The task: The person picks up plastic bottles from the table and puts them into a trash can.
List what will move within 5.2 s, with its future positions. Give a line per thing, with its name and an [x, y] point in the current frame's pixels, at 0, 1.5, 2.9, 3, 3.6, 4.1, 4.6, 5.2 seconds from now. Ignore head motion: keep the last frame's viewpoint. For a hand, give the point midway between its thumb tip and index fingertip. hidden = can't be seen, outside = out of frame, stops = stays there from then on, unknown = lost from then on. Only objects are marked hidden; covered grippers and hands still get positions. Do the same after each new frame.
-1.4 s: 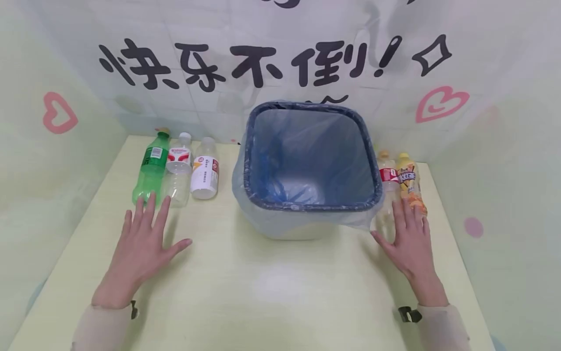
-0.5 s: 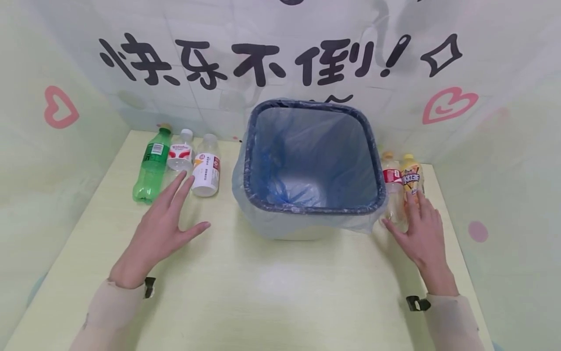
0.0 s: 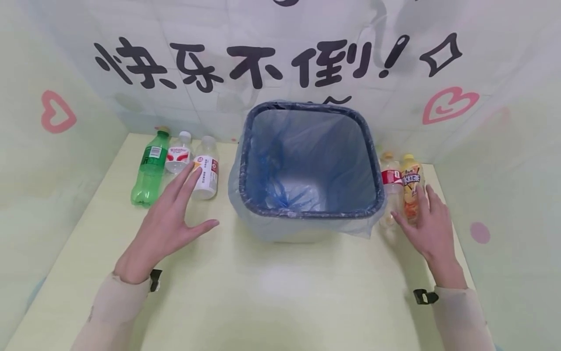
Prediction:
yellow iced tea bottle: [412, 184] [412, 184] [425, 184] [426, 183] [437, 174] [452, 166] [463, 155] [468, 148]
left hand: [201, 199] [258, 189] [260, 183] [259, 181] unknown
right hand: [398, 200] [404, 186] [420, 186] [422, 185] [435, 173] [447, 165] [460, 154] [465, 146]

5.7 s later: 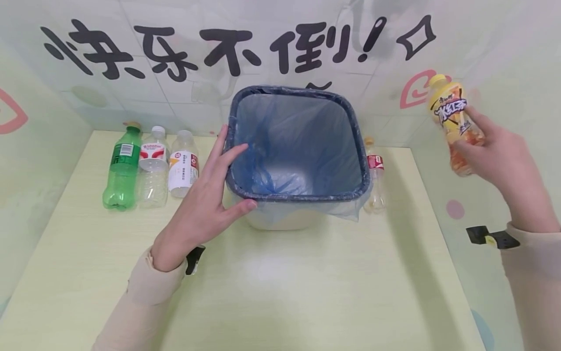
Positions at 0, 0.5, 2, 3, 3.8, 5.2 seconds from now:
yellow iced tea bottle: [454, 122] [454, 111] [392, 99] [330, 98] [299, 109] [287, 183]
right hand: [451, 120] [451, 111] [392, 109] [334, 110] [308, 127] unknown

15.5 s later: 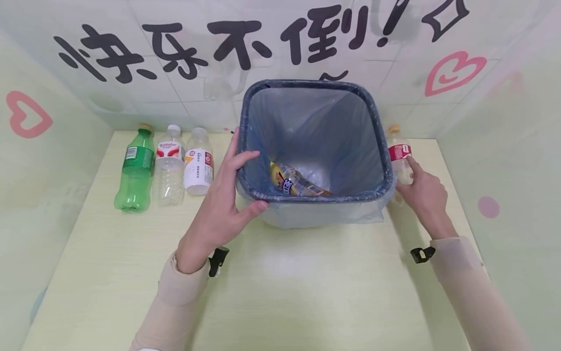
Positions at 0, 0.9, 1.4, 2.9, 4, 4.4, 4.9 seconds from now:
clear bottle with red label and yellow cap: [401, 164] [411, 157] [414, 154] [429, 143] [444, 128] [444, 121] [448, 106]
right hand: [392, 165] [403, 158] [407, 155] [423, 144] [440, 131] [439, 127] [447, 111]

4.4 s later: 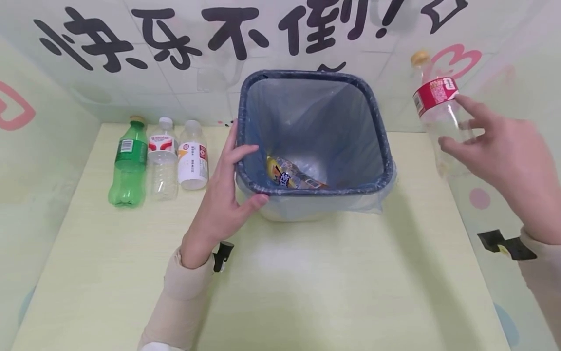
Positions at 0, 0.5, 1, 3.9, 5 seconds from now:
clear bottle with red label and yellow cap: [444, 114] [448, 99] [451, 94] [335, 100] [317, 164]
right hand: [439, 120] [447, 104] [450, 98] [346, 121] [329, 113]

